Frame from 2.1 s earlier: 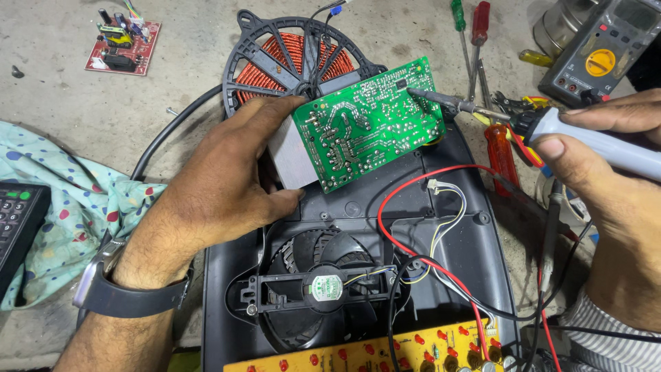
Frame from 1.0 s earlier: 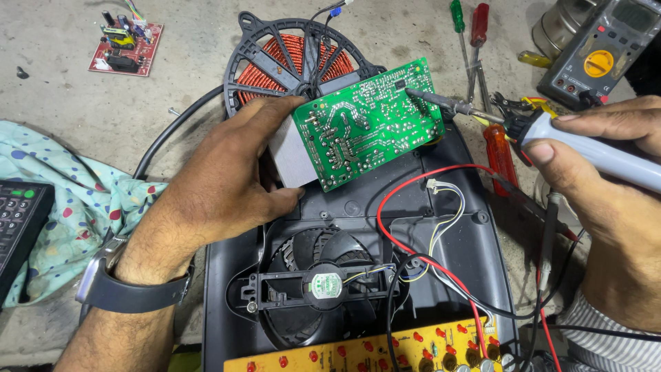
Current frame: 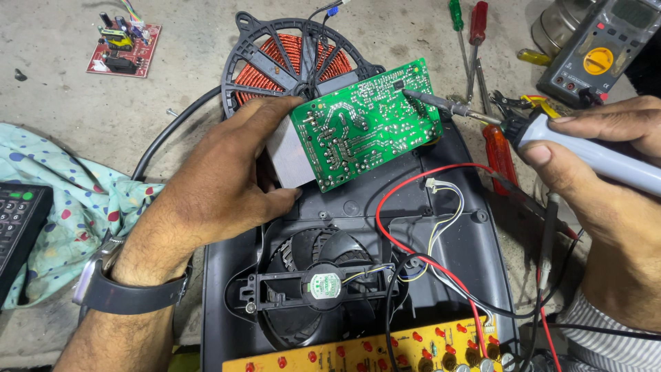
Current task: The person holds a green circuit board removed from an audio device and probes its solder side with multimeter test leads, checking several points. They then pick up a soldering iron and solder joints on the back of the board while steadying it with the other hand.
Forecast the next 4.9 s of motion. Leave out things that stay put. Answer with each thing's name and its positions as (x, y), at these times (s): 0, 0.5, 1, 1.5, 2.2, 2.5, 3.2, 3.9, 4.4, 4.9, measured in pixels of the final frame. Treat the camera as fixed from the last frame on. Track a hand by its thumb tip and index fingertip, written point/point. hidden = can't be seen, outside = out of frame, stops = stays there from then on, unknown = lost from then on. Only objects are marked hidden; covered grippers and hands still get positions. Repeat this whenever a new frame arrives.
soldering iron with grey handle: (537, 132) (536, 132) (537, 138) (535, 134) (532, 138) (530, 139) (530, 139) (533, 142) (523, 151) (529, 151)
right hand: (532, 149)/(564, 139) (529, 151)/(564, 137) (529, 159)/(553, 151) (520, 174)/(535, 157) (518, 175)/(538, 154) (517, 165)/(549, 154) (518, 165)/(548, 161) (524, 161)/(554, 148) (509, 171)/(541, 157) (517, 183)/(525, 177)

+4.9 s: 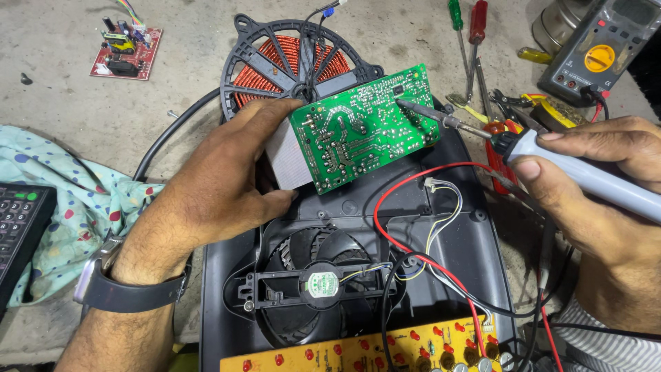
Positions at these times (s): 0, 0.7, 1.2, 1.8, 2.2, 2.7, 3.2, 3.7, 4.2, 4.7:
right hand: (513, 180)/(521, 173) (508, 168)/(520, 161) (522, 175)/(539, 166) (519, 168)/(549, 154) (520, 173)/(548, 161) (519, 174)/(536, 163) (519, 177)/(542, 170) (522, 176)/(537, 171) (529, 173)/(554, 163) (542, 168)/(572, 158)

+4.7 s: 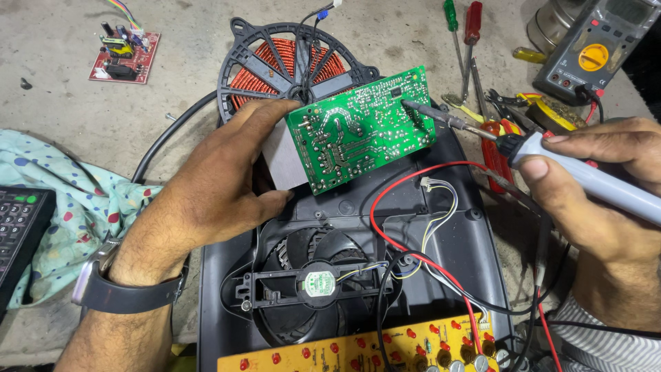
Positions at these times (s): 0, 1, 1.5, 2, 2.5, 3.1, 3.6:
green circuit board with heat sink: (358, 131) (353, 146) (351, 129) (371, 137) stops
soldering iron with grey handle: (531, 150) outside outside outside (643, 90) (606, 106) (602, 103)
left hand: (286, 200)/(298, 103) (288, 207)/(302, 122) (283, 155)/(306, 94) (303, 147)/(322, 104) (301, 143)/(321, 100) (304, 146)/(324, 97) (309, 149)/(328, 102)
right hand: (537, 168)/(566, 158) outside outside (640, 117)/(658, 105) (648, 135)/outside (615, 144)/(635, 113) (616, 134)/(631, 101)

